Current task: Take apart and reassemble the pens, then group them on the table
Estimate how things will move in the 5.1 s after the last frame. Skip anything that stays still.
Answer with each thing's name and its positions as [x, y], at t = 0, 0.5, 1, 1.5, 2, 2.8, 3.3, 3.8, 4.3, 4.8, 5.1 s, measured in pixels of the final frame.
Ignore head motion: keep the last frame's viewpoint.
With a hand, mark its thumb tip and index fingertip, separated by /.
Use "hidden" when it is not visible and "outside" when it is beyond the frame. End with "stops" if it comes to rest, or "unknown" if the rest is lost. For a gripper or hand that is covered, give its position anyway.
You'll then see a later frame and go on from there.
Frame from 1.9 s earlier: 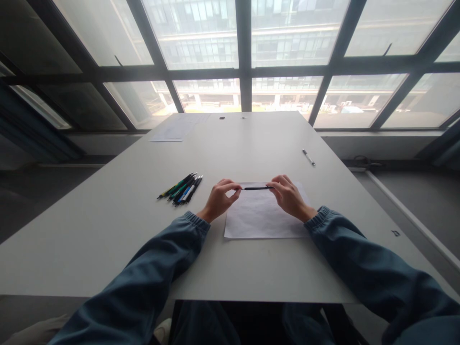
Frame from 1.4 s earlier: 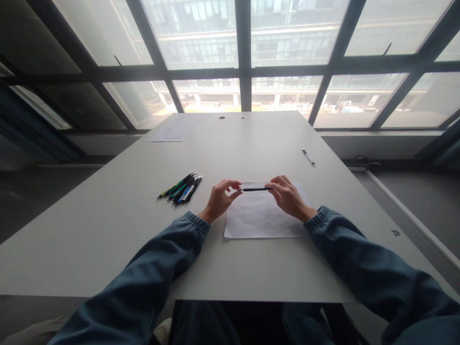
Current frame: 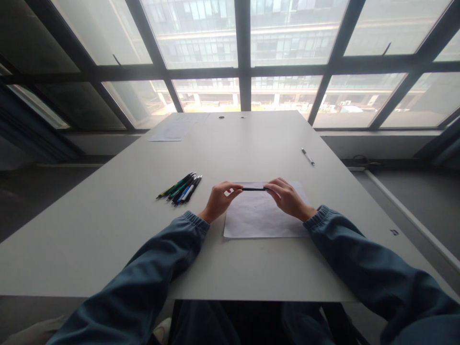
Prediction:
dark pen with silver tip: [255, 190] [255, 189] [255, 189] [255, 189] [255, 190] [255, 189] [255, 190] [256, 190] [257, 190] [257, 187] [275, 187]
left hand: [243, 190]/[243, 188] [239, 185]/[238, 191] [242, 188]/[240, 196] [245, 192]/[242, 182] [241, 187]/[238, 199] [245, 192]/[243, 184] [242, 188]/[240, 199] [245, 192]/[244, 190] [245, 191]/[244, 192] [245, 191]/[243, 199] [244, 195]/[249, 201]
right hand: [269, 192]/[262, 189] [269, 191]/[261, 189] [269, 191]/[261, 189] [269, 191]/[261, 189] [269, 191]/[261, 189] [269, 190]/[261, 189] [269, 191]/[261, 189] [270, 191]/[262, 188] [267, 193]/[265, 190] [272, 182]/[270, 180] [288, 168]/[282, 175]

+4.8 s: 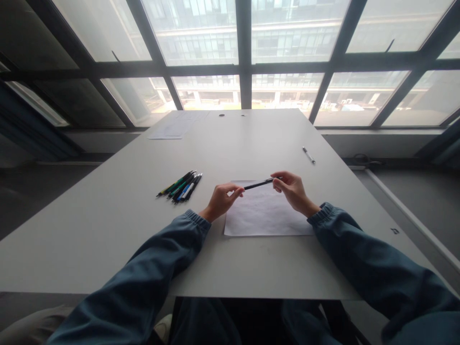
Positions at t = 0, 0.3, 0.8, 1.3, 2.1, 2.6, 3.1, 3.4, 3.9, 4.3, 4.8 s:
dark pen with silver tip: [258, 185] [275, 185] [289, 191] [285, 187] [277, 198] [276, 198] [277, 195] [274, 197] [261, 191] [258, 187] [250, 184]
left hand: [245, 190]/[244, 197] [245, 193]/[250, 200] [238, 184]/[243, 192] [245, 201]/[249, 193] [250, 209]/[254, 195] [250, 209]/[254, 195] [250, 209]/[254, 194] [248, 197]/[254, 191] [248, 196]/[248, 199] [244, 190]/[244, 192] [237, 183]/[238, 183]
right hand: [273, 181]/[271, 178] [289, 166]/[283, 173] [296, 169]/[294, 171] [289, 165]/[275, 175] [258, 201]/[264, 203] [260, 203]/[266, 205] [261, 200]/[268, 204] [260, 198]/[260, 197] [278, 184]/[270, 182] [275, 184]/[268, 176] [266, 188]/[264, 186]

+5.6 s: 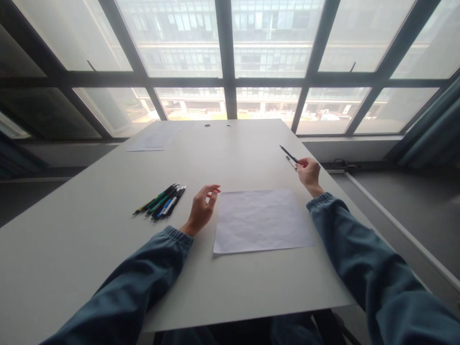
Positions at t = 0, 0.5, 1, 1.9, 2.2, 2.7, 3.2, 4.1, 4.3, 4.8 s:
dark pen with silver tip: [290, 156] [286, 165] stops
left hand: [217, 191]/[220, 188] [216, 194]/[220, 189] [216, 194]/[221, 191] [217, 195]/[221, 192] [217, 195]/[222, 193] [217, 196]/[222, 194] [218, 196]/[222, 195] [222, 199]/[227, 195] [231, 209]/[236, 196] [227, 212]/[230, 204]
right hand: [296, 164]/[298, 162] [294, 172]/[290, 170] [294, 174]/[294, 176] [294, 171]/[294, 172] [294, 171]/[294, 172] [295, 171]/[295, 172] [300, 171]/[298, 172] [301, 166]/[297, 169] [289, 162]/[286, 163] [247, 203]/[240, 200]

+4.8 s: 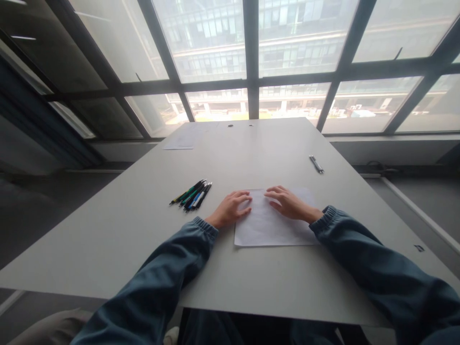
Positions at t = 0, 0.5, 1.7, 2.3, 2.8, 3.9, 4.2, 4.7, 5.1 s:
black pen with silver clip: [204, 196] [204, 196] [209, 187] [233, 190] [247, 189] [268, 182] [270, 182] [267, 179] [273, 183]
left hand: [251, 209]/[253, 200] [237, 192]/[240, 188] [210, 189]/[207, 192] [233, 181]/[232, 186] [242, 185]/[242, 186] [251, 186]/[248, 181] [252, 187]/[249, 182] [249, 183]/[246, 178] [253, 186]/[254, 183]
right hand: [271, 202]/[263, 198] [271, 204]/[263, 201] [270, 203]/[264, 201] [267, 198]/[260, 190] [260, 198]/[258, 196] [284, 182]/[282, 180] [286, 179]/[285, 180] [284, 176]/[283, 175] [292, 181]/[291, 180]

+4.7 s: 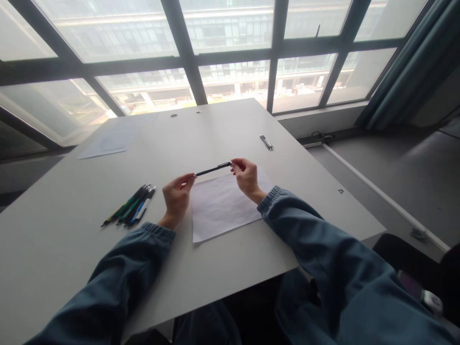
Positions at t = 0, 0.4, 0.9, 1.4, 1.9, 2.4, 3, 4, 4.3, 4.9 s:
black pen with silver clip: [213, 169] [220, 172] [220, 174] [219, 173] [219, 175] stops
left hand: [196, 178]/[193, 173] [199, 180]/[201, 177] [198, 181]/[201, 178] [198, 180]/[201, 178] [199, 182]/[200, 180] [198, 183]/[200, 181] [198, 183]/[200, 182] [198, 184]/[201, 184] stops
right hand: [231, 162]/[231, 162] [239, 165]/[239, 164] [238, 169]/[239, 169] stops

